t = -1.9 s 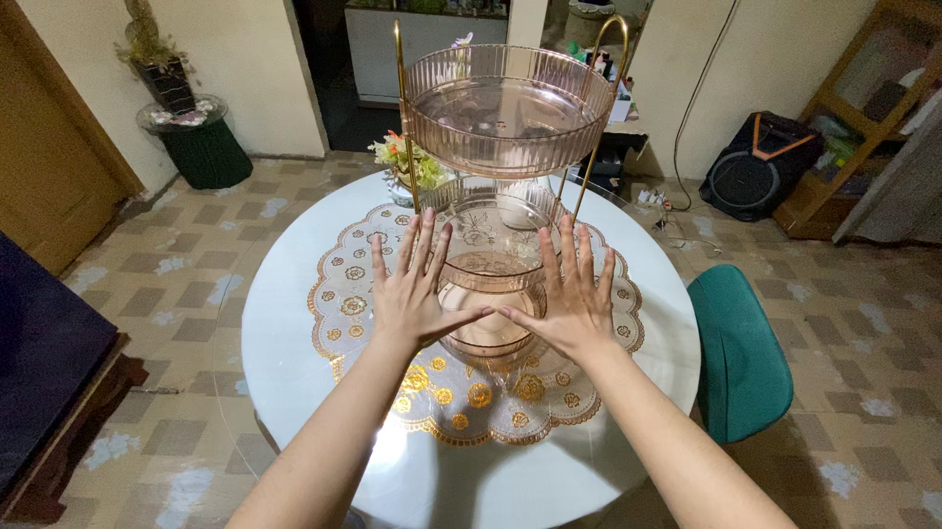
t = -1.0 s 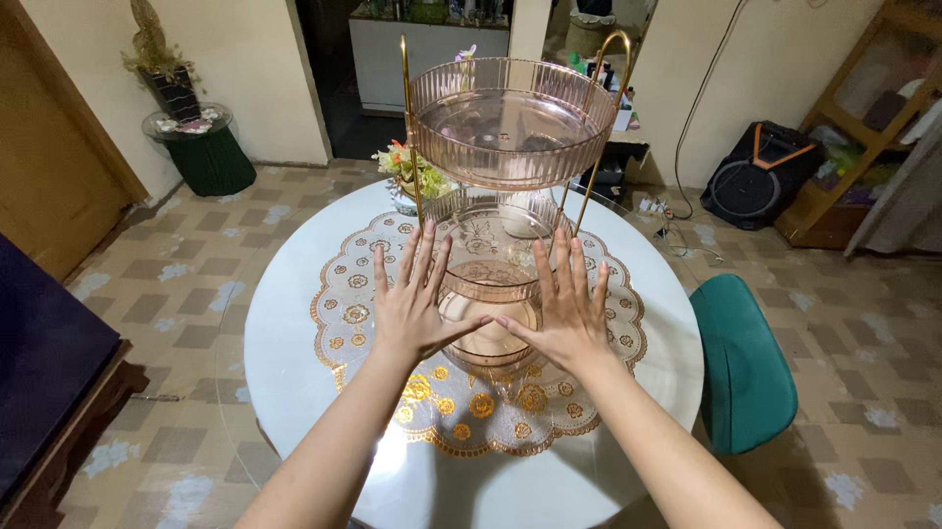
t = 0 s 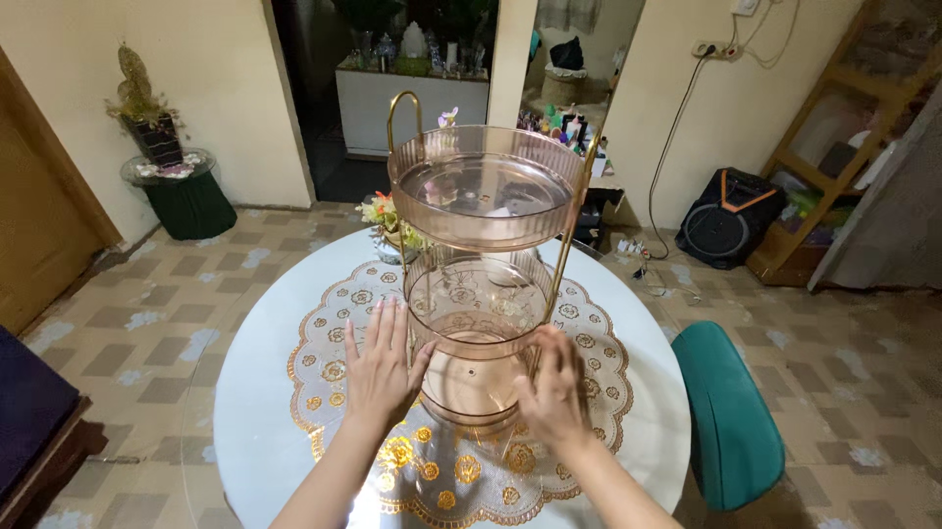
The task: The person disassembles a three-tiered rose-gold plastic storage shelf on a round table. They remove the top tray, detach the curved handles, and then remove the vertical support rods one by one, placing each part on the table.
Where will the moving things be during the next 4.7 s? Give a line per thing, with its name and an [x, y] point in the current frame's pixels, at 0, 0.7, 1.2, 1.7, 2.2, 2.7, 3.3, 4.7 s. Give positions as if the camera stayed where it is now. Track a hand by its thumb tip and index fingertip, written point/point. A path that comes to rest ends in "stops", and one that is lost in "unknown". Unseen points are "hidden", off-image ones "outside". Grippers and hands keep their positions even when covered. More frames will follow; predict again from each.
curved gold handle: [405, 112] [520, 100] [589, 120] [613, 161] [599, 174] [513, 180] stops
curved gold handle: [596, 143] [460, 157] [406, 132] [429, 106] [447, 102] [495, 92] stops
left hand: [430, 343]/[398, 301] [440, 341]/[408, 290] [476, 375]/[471, 328] [499, 308]/[475, 248] [534, 282]/[533, 216] [480, 256]/[456, 198] [479, 228]/[462, 215] [477, 211]/[472, 202]
right hand: [521, 367]/[532, 340] [539, 339]/[564, 302] [540, 329]/[558, 289] [559, 290]/[583, 253] [598, 216]/[599, 197] [558, 194]/[539, 176] [542, 193]/[530, 185] [549, 210]/[534, 195]

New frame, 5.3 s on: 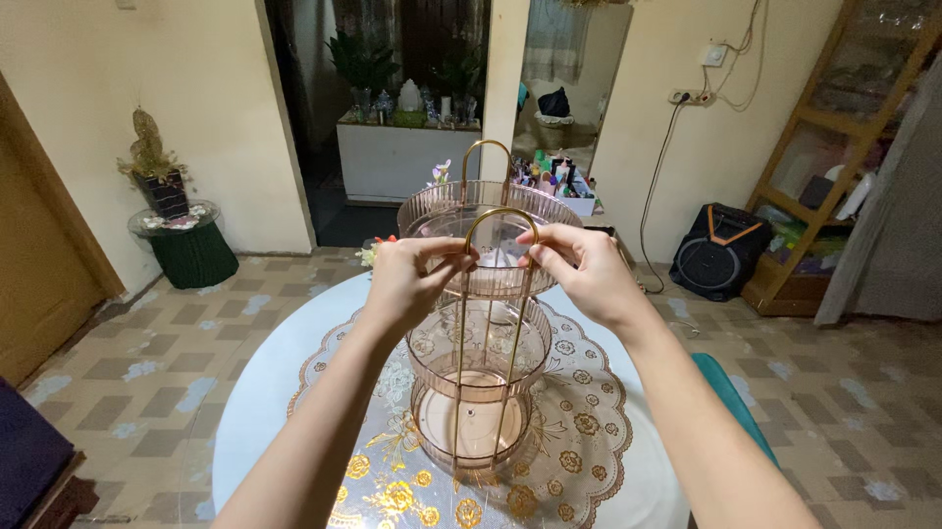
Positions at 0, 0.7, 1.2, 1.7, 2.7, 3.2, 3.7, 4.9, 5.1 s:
curved gold handle: [502, 225] [511, 219] [509, 187] [553, 163] [614, 376] [598, 416] [586, 421] [581, 436] [581, 436]
left hand: [466, 258]/[475, 245] [478, 249]/[479, 237] [477, 223]/[478, 209] [434, 246]/[440, 243] [485, 400]/[449, 346] [475, 428]/[449, 376] [439, 428]/[422, 379] [400, 310]/[358, 269] [411, 266]/[398, 221]
right hand: [538, 252]/[524, 246] [538, 248]/[534, 242] [537, 209]/[534, 190] [574, 184]/[568, 187] [636, 389]/[636, 391] [616, 422]/[619, 425] [602, 422]/[600, 425] [598, 278]/[594, 271] [573, 240]/[565, 229]

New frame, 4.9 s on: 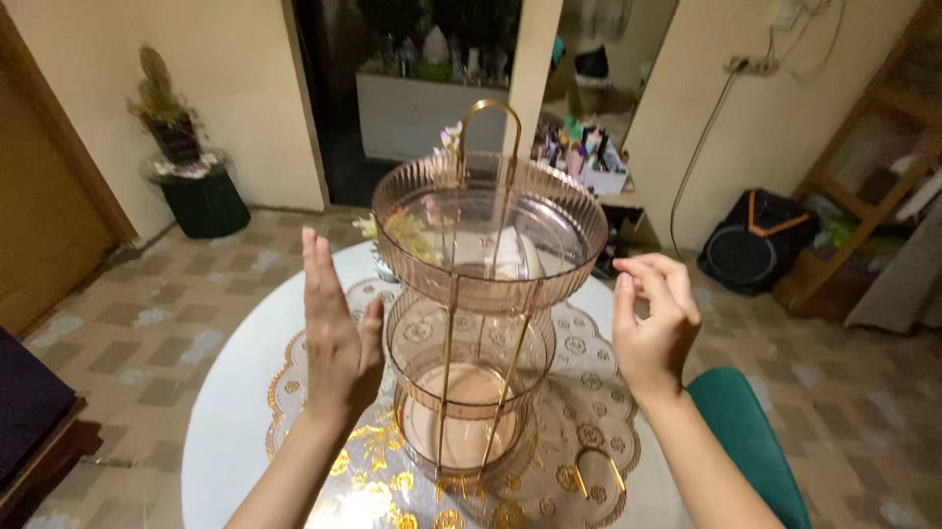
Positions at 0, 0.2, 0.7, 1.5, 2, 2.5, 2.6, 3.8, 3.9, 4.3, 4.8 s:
three-tiered rose-gold plastic shelf: [471, 331] [456, 334] [421, 340] [449, 328] [454, 321] [454, 319] [453, 318] [444, 329] stops
curved gold handle: [490, 119] [479, 107] [355, 121] [496, 203] [494, 196] [501, 194] [506, 192] [439, 178] [444, 179] [495, 194] [518, 198]
left hand: [372, 301]/[318, 248] [384, 251]/[368, 191] [379, 317]/[359, 243] [429, 239]/[439, 233] [442, 240]/[452, 232] [449, 228]/[449, 227] [454, 228]/[456, 227] [390, 210]/[389, 203] [393, 210]/[397, 201] [440, 234]/[443, 220] [471, 241]/[469, 226]
right hand: [625, 277]/[620, 267] [600, 238]/[590, 222] [459, 291]/[438, 241] [542, 243]/[532, 228] [528, 231]/[512, 227] [534, 219]/[520, 199] [538, 220]/[526, 204] [467, 296]/[459, 226] [469, 294]/[464, 226] [521, 244]/[541, 201] [547, 230]/[530, 231]

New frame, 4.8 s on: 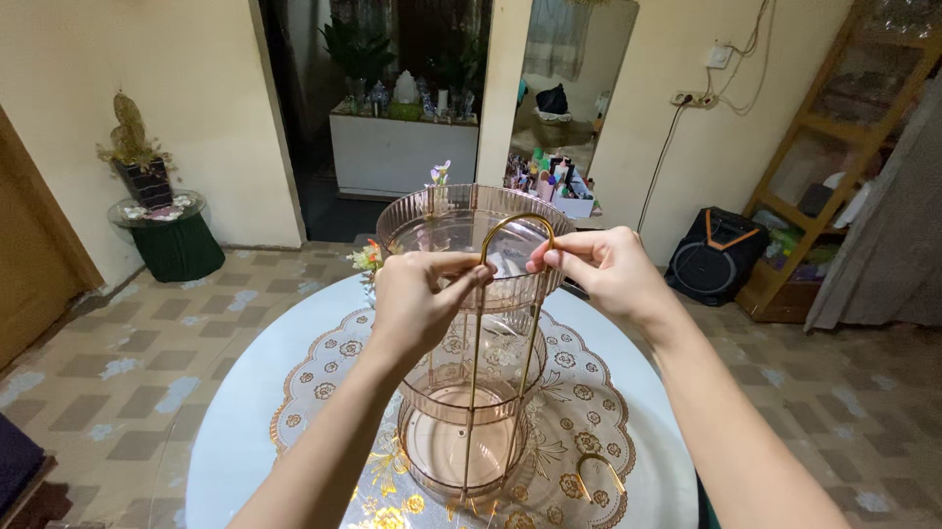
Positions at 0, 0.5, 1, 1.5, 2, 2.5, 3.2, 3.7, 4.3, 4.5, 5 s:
curved gold handle: [518, 232] [517, 228] [506, 227] [485, 238] [465, 237] [494, 221] [619, 379] [612, 476] [610, 474] [605, 479] [601, 487]
left hand: [486, 269]/[482, 257] [488, 264]/[484, 253] [469, 261]/[471, 245] [446, 263]/[454, 243] [433, 261]/[440, 245] [462, 253]/[449, 209] [440, 356]/[403, 299] [435, 390]/[420, 364] [435, 392]/[424, 369] [433, 394]/[425, 372] [434, 409]/[425, 376]
right hand: [548, 257]/[533, 259] [549, 256]/[535, 256] [538, 254]/[526, 247] [522, 261]/[505, 250] [513, 259]/[498, 250] [556, 217]/[539, 215] [639, 387]/[637, 388] [632, 482]/[627, 488] [627, 484]/[629, 486] [624, 486]/[629, 495] [622, 478]/[636, 488]

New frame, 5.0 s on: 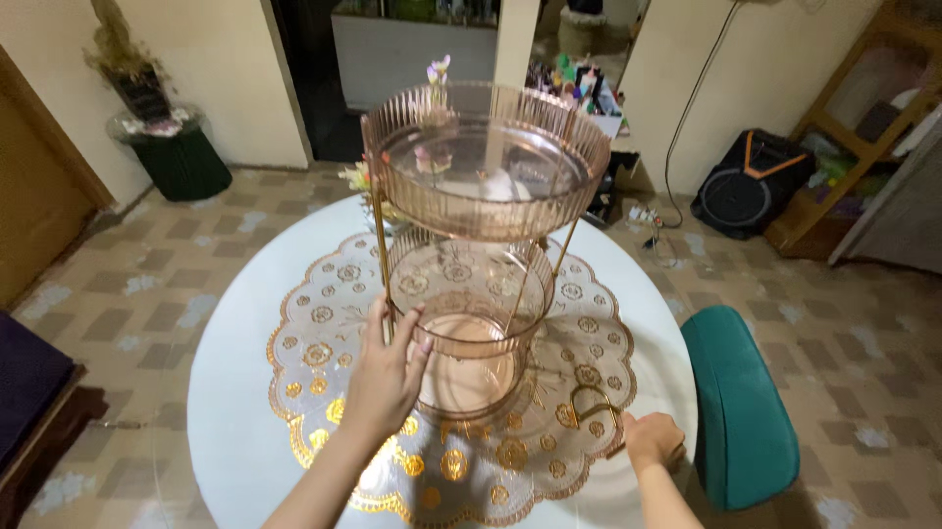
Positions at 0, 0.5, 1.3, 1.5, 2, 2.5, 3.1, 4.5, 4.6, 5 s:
curved gold handle: [602, 422] [614, 445] stops
left hand: [426, 344]/[417, 308] [413, 322]/[363, 277] [465, 271]/[450, 199] [411, 238]/[396, 175] [440, 249]/[428, 176] [441, 225]/[443, 176] [411, 264]/[360, 200] [510, 224]/[491, 213] stops
right hand: [624, 412]/[638, 422] [609, 233]/[604, 231] [572, 199]/[567, 159] [589, 202]/[569, 184] [558, 221]/[545, 200] [611, 238]/[624, 210] [541, 231]/[534, 200] [511, 272]/[498, 259] stops

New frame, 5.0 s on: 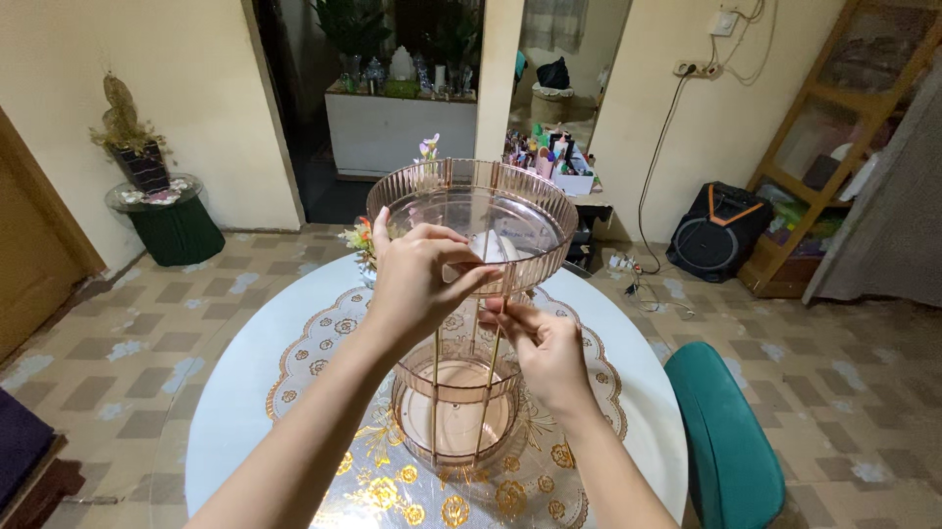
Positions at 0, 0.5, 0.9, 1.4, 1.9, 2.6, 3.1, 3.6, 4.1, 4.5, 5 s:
left hand: [494, 273]/[480, 268] [495, 274]/[479, 267] [494, 273]/[476, 269] [496, 273]/[478, 266] [496, 275]/[476, 272] [497, 274]/[476, 272] [442, 287]/[434, 258] [452, 277]/[426, 256] [448, 276]/[420, 244] [451, 275]/[425, 254] [454, 278]/[427, 257]
right hand: [501, 316]/[487, 304] [504, 318]/[491, 301] [498, 321]/[504, 319] [497, 319]/[498, 312] [498, 320]/[487, 309] [498, 320]/[500, 311] [498, 338]/[496, 335] [462, 325]/[448, 305] [457, 328]/[449, 314] [457, 318]/[456, 311] [462, 336]/[454, 326]

